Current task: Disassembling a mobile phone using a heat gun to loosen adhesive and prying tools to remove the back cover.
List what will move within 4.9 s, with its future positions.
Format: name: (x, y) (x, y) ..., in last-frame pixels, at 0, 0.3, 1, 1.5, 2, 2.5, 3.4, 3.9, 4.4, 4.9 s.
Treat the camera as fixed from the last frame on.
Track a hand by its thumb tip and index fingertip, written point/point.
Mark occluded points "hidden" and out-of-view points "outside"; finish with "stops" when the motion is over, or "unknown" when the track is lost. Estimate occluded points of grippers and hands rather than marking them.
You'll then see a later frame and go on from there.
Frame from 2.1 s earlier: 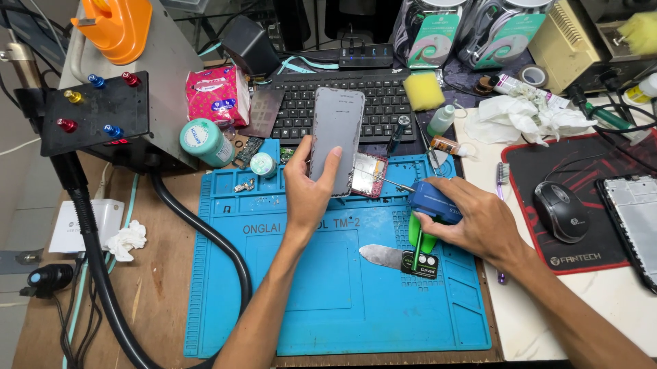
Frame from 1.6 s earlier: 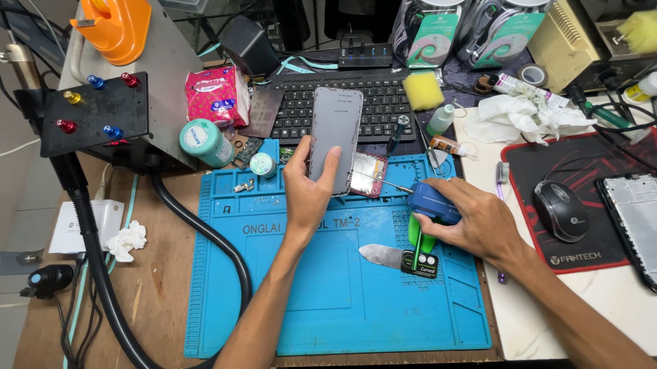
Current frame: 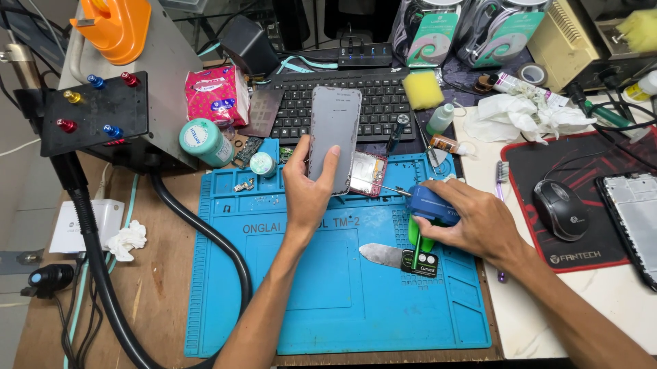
grey phone back cover: (334, 139) (332, 139) (339, 143) (341, 177) (345, 181) stops
left hand: (338, 145)/(337, 136) (336, 146)/(335, 134) (336, 153)/(338, 140) (333, 163)/(320, 186) outside unknown
right hand: (415, 221)/(422, 187) (416, 220)/(423, 186) (419, 210)/(431, 175) stops

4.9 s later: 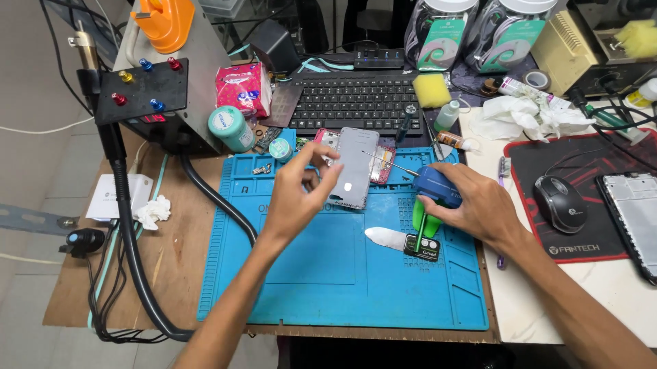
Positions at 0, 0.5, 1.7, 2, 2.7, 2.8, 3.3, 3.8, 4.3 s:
blue rotary glue remover tool: (436, 186) (429, 193) (428, 194) (428, 193) (422, 196) (421, 196) (421, 194) (420, 193) (430, 201)
left hand: (338, 171)/(339, 161) (347, 161)/(349, 155) (353, 170)/(353, 166) (350, 168)/(350, 166) (341, 171)/(345, 171) (341, 171)/(344, 170) (340, 171)/(343, 169) (341, 166)/(342, 164) (353, 188)/(350, 182)
right hand: (419, 201)/(431, 166) (415, 208)/(421, 173) (411, 210)/(417, 174) (411, 210)/(418, 174) (408, 213)/(414, 178) (406, 212)/(413, 178) (408, 211)/(415, 177) (406, 210)/(414, 176) (417, 219)/(418, 182)

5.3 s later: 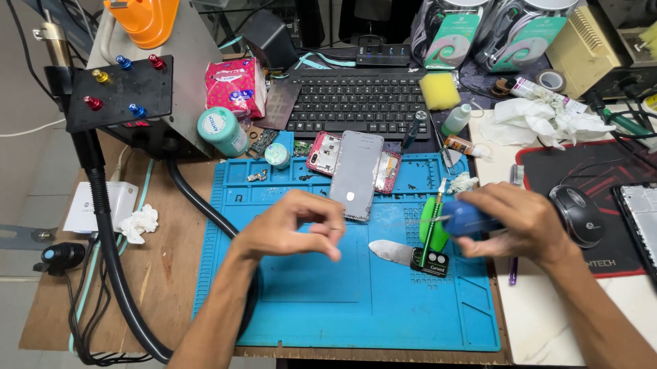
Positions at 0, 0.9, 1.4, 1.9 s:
blue rotary glue remover tool: (468, 219) (458, 215) (452, 202) (449, 198)
left hand: (340, 255)/(324, 246) (312, 189)/(322, 188) (319, 187)/(316, 188) (338, 183)/(317, 193)
right hand: (459, 236)/(466, 195) (446, 235)/(449, 197) (439, 225)/(445, 183) (435, 217)/(444, 179)

